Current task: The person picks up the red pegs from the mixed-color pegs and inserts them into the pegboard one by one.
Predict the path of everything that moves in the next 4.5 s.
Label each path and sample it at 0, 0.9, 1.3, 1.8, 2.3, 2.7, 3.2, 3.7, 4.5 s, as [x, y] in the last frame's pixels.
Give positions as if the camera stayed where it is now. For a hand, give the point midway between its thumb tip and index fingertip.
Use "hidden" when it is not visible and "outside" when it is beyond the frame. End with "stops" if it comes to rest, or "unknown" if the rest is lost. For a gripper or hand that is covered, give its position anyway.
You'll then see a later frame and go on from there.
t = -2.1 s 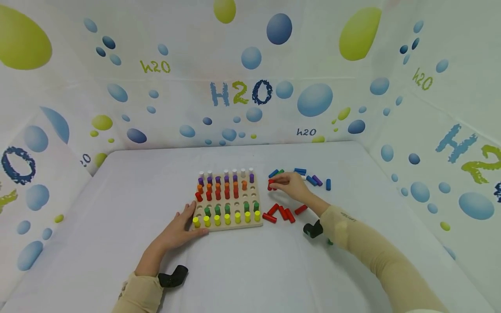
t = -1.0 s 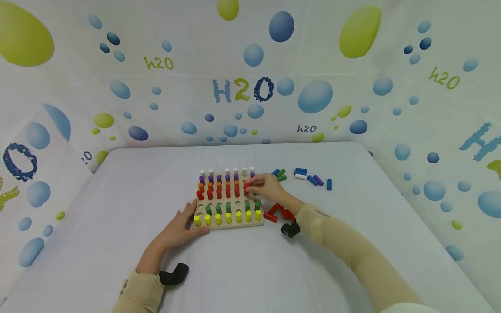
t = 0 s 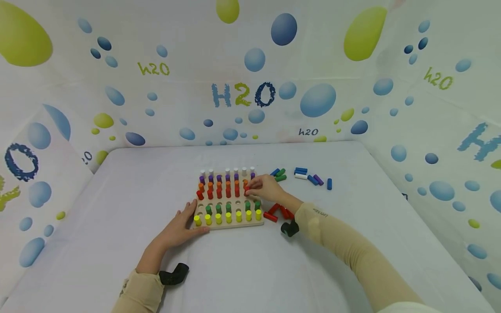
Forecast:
right hand: [240, 191] [244, 189] [258, 185] [269, 185] [270, 183] [267, 183] stops

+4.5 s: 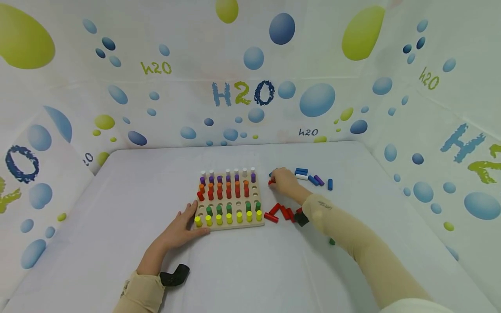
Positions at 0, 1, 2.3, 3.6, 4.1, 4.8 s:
red wooden peg: [272, 183] [279, 178] [259, 181] [255, 190] stops
right hand: [265, 184] [272, 176] [253, 179] [248, 191] [249, 191] [257, 190]

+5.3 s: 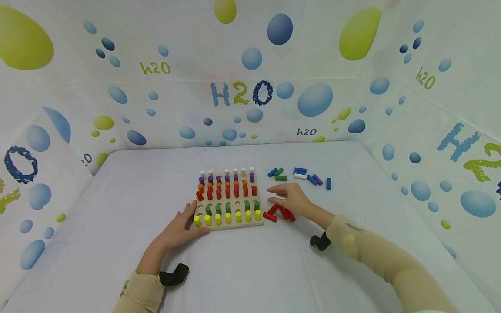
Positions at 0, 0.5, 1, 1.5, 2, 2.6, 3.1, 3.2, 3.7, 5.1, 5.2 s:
red wooden peg: [273, 210] [273, 210] [272, 209] [272, 210] [270, 206] [265, 192] [246, 188] [242, 191] [224, 194] [199, 203] [199, 203]
right hand: [262, 195] [263, 204] [263, 212] [264, 214] [262, 209] [258, 190] [240, 189] [236, 190] [217, 192] [192, 202] [192, 202]

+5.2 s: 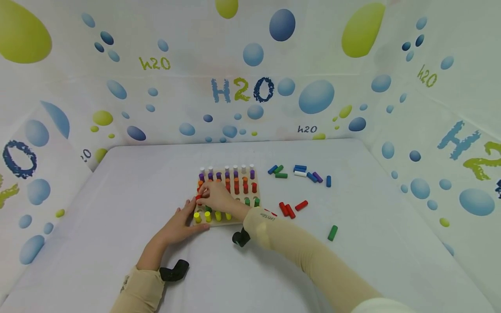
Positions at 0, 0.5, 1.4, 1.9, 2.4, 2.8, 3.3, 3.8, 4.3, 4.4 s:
right hand: [192, 199] [198, 196] [228, 186] [246, 186] [262, 187] [270, 190] [273, 200] [272, 208] stops

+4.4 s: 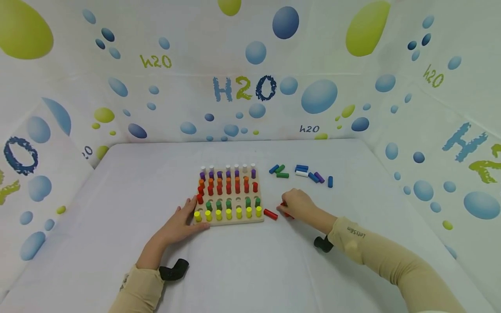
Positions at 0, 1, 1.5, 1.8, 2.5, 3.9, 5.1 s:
red wooden peg: [283, 206] [280, 201] [276, 189] [267, 186] [246, 182] [210, 193] [209, 198]
right hand: [275, 209] [270, 199] [268, 186] [261, 183] [239, 181] [202, 190] [202, 197]

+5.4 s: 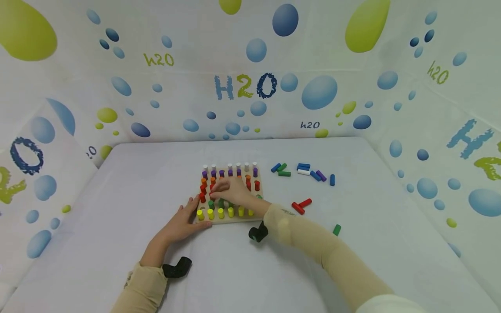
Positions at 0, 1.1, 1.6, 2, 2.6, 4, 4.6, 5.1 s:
red wooden peg: [272, 212] [272, 212] [272, 212] [272, 212] [272, 213] [272, 194] [270, 187] [256, 183]
right hand: [205, 193] [252, 186] [261, 188] [261, 192] [260, 206] [263, 194] [262, 185] [249, 183]

